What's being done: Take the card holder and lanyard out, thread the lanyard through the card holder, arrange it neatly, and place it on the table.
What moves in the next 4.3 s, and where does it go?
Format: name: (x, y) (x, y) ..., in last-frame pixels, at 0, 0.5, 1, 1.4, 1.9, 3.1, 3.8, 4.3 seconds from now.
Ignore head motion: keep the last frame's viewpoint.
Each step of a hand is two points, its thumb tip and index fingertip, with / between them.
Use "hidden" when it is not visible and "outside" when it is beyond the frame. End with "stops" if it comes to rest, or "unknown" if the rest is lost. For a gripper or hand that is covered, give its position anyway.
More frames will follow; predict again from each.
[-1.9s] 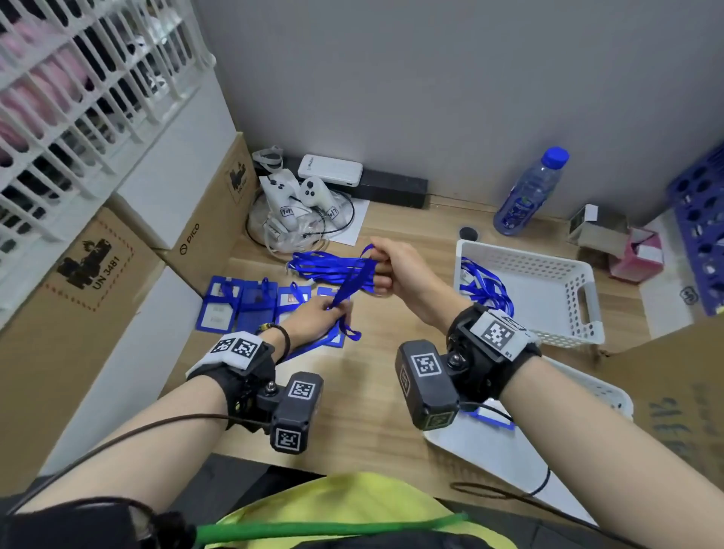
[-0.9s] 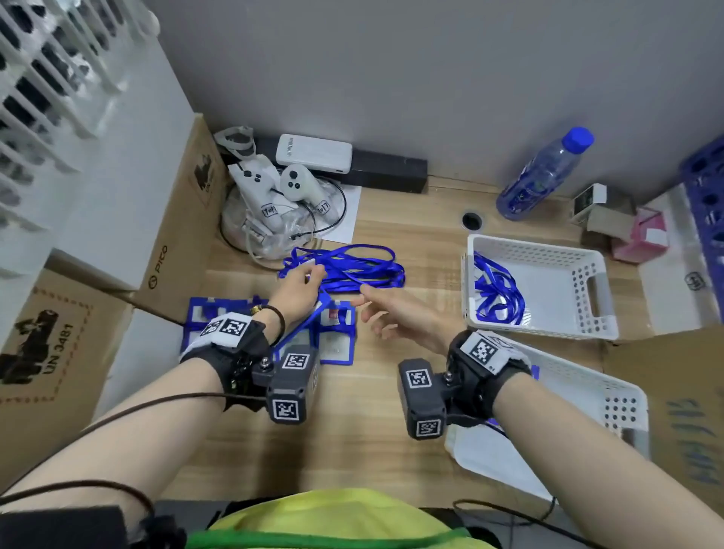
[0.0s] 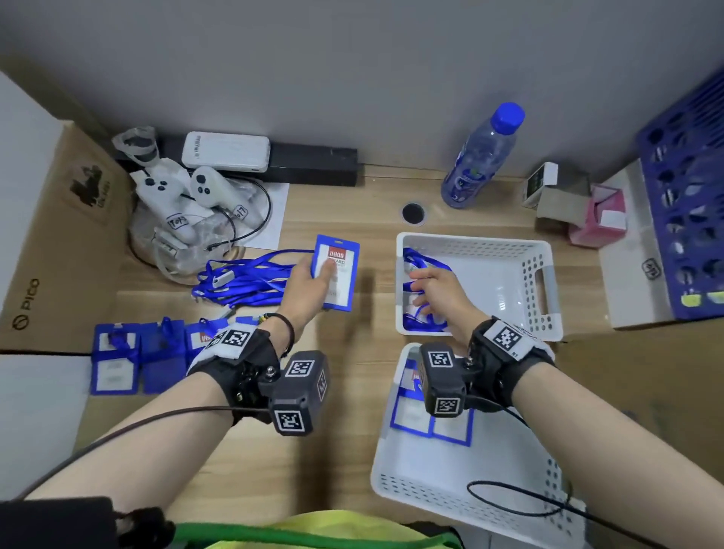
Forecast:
blue card holder: (336, 273) (377, 267) (367, 286) (366, 305) (317, 383) (173, 441) (243, 428) (252, 425)
blue lanyard: (423, 289) (429, 289) (420, 289) (427, 295) (318, 321) (202, 506) (238, 501) (258, 472)
left hand: (330, 257)/(332, 260) (373, 249)/(373, 252) (364, 269)/(363, 270) (365, 287)/(368, 285) (329, 370)/(338, 363) (193, 415)/(194, 427) (279, 393)/(279, 404) (281, 394)/(270, 406)
right hand: (424, 286)/(409, 277) (448, 286)/(444, 264) (428, 283)/(430, 284) (437, 270)/(431, 277) (318, 294)/(311, 302) (213, 405)/(220, 417) (258, 395)/(289, 407) (297, 400)/(306, 410)

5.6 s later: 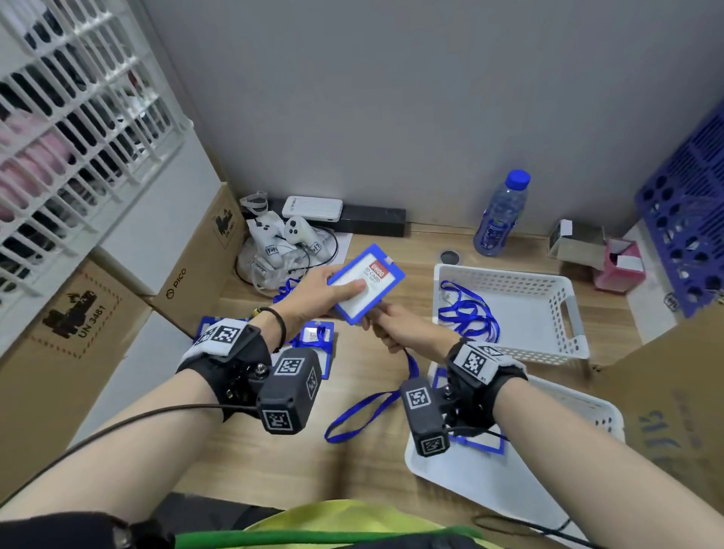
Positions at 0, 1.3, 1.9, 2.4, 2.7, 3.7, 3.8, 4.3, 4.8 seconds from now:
blue card holder: (366, 283) (318, 296) (340, 317) (300, 284) (316, 310) (315, 301) (315, 301) (295, 297) (303, 311)
blue lanyard: (377, 405) (330, 295) (336, 319) (305, 299) (316, 313) (315, 296) (316, 300) (294, 291) (307, 307)
left hand: (365, 283)/(365, 282) (316, 298)/(317, 295) (343, 323)/(354, 313) (300, 284)/(300, 283) (321, 302)/(319, 296) (323, 293)/(330, 301) (324, 296)/(328, 303) (306, 293)/(304, 297) (332, 308)/(301, 315)
right hand: (368, 307)/(368, 327) (338, 304)/(348, 328) (350, 306)/(358, 312) (333, 313)/(342, 335) (335, 311)/(347, 331) (327, 290)/(325, 284) (322, 293)/(324, 288) (316, 305)/(310, 302) (340, 300)/(312, 300)

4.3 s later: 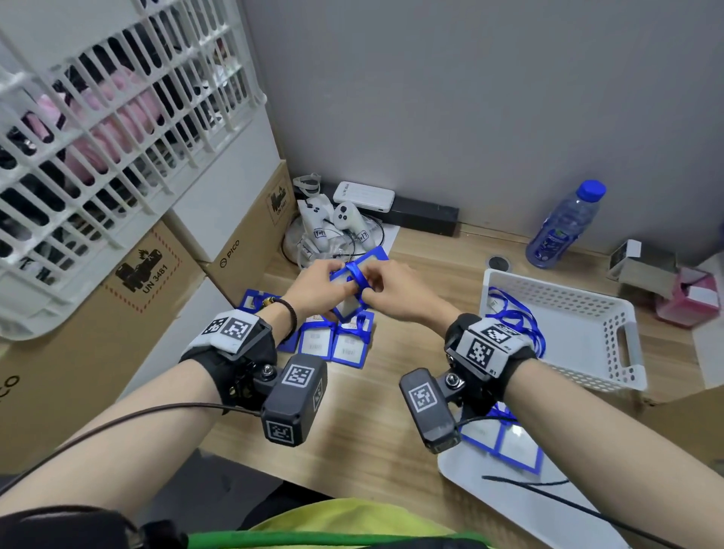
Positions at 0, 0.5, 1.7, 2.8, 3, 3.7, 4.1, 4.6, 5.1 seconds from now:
blue card holder: (356, 283) (362, 298) (381, 302) (282, 370) (260, 366) (241, 350) (228, 352) stops
blue lanyard: (358, 276) (368, 295) (383, 297) (288, 360) (267, 357) (256, 340) (231, 346) stops
blue lanyard: hidden hidden hidden hidden hidden hidden (515, 396) (542, 420) (533, 424)
left hand: (360, 280)/(357, 284) (384, 299)/(353, 301) (398, 310)/(398, 280) (282, 342)/(268, 352) (258, 336)/(248, 353) (241, 322)/(255, 317) (352, 320)/(354, 332) (551, 396)/(527, 422) (520, 426)/(533, 416)
right hand: (369, 294)/(363, 289) (393, 292)/(364, 288) (397, 282)/(395, 294) (289, 336)/(289, 328) (279, 341)/(278, 334) (263, 339)/(262, 328) (357, 333)/(358, 326) (541, 421)/(524, 429) (537, 446)/(535, 438)

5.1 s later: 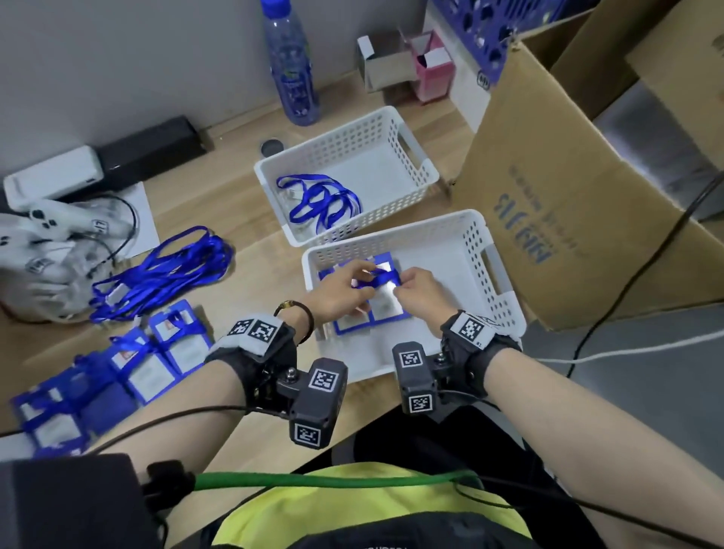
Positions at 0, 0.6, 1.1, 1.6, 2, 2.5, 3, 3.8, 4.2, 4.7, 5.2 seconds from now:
blue card holder: (385, 290) (351, 252) (197, 311) (191, 339) (195, 341) (193, 289) (228, 259) (206, 280) (182, 248) (219, 273) (237, 233)
blue lanyard: (382, 277) (339, 243) (161, 300) (149, 323) (155, 324) (207, 262) (206, 287) (191, 314) (206, 332) (123, 306) (168, 280)
left hand: (374, 288)/(379, 270) (342, 266)/(318, 249) (172, 307)/(167, 291) (156, 332)/(145, 345) (163, 331)/(156, 346) (162, 285)/(161, 301) (197, 276)/(205, 275) (142, 309)/(163, 289) (189, 294)/(207, 271) (87, 217)/(103, 259) (146, 256)/(151, 271)
right hand: (399, 289)/(395, 284) (360, 240)/(361, 246) (186, 301)/(191, 305) (170, 324)/(172, 318) (171, 327)/(162, 324) (229, 262)/(224, 262) (213, 248)/(224, 261) (175, 260)/(170, 259) (165, 219)/(168, 211) (210, 250)/(203, 253) (253, 239)/(235, 232)

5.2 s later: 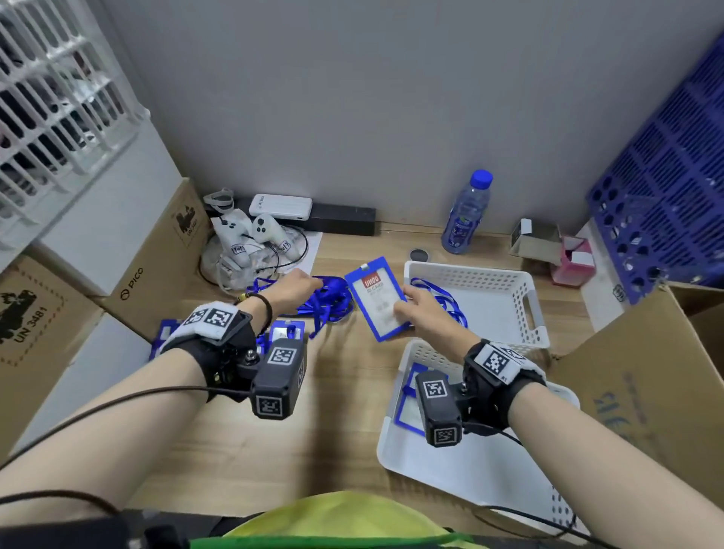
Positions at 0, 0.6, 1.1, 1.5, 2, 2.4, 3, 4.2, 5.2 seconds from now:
blue card holder: (378, 299) (344, 320) (359, 348) (339, 353) (328, 336) (331, 281) (337, 338) (296, 350) (259, 349)
blue lanyard: (326, 303) (346, 283) (367, 299) (352, 300) (356, 305) (331, 347) (353, 343) (334, 296) (338, 308)
left hand: (321, 281)/(318, 292) (363, 281)/(358, 292) (382, 311)/(379, 322) (361, 313)/(364, 324) (338, 306)/(343, 312) (337, 248)/(331, 262) (370, 302)/(379, 318) (342, 323)/(350, 318) (294, 315)/(296, 332)
right hand: (392, 309)/(381, 298) (355, 303)/(350, 313) (382, 289)/(385, 317) (362, 299)/(365, 318) (359, 285)/(358, 307) (358, 320)/(364, 345) (369, 300)/(355, 312) (318, 258)/(326, 281) (382, 302)/(380, 308)

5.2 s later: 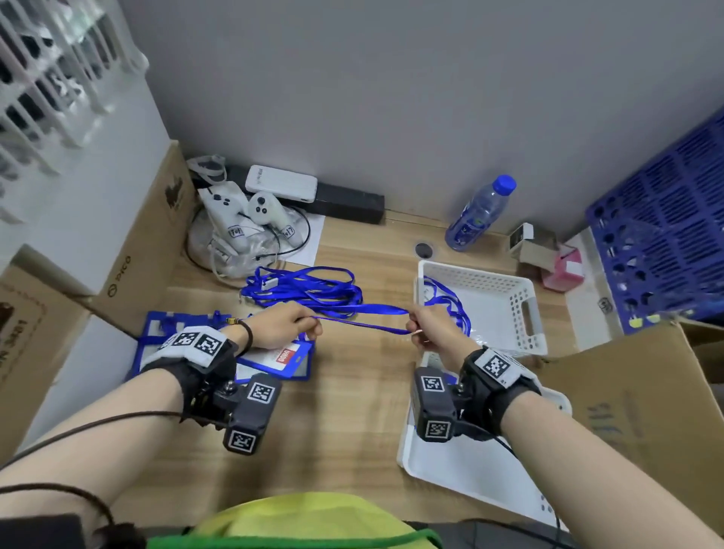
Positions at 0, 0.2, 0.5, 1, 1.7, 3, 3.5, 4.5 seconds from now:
blue card holder: (277, 355) (255, 342) (247, 330) (320, 318) (381, 298) (375, 299) (376, 291) (254, 359)
blue lanyard: (364, 315) (343, 305) (316, 293) hidden hidden hidden hidden hidden
blue lanyard: hidden hidden hidden (447, 303) (444, 303) (460, 279) (446, 281) (353, 369)
left hand: (314, 319)/(318, 338) (293, 306)/(298, 323) (280, 289)/(279, 275) (342, 277)/(345, 294) (377, 292)/(382, 285) (371, 296)/(377, 294) (367, 278)/(376, 279) (277, 330)/(279, 337)
right hand: (410, 311)/(410, 320) (383, 297)/(384, 305) (364, 283)/(364, 282) (342, 302)/(339, 314) (455, 315)/(443, 311) (459, 246)/(464, 246) (438, 205)/(435, 207) (290, 339)/(302, 354)

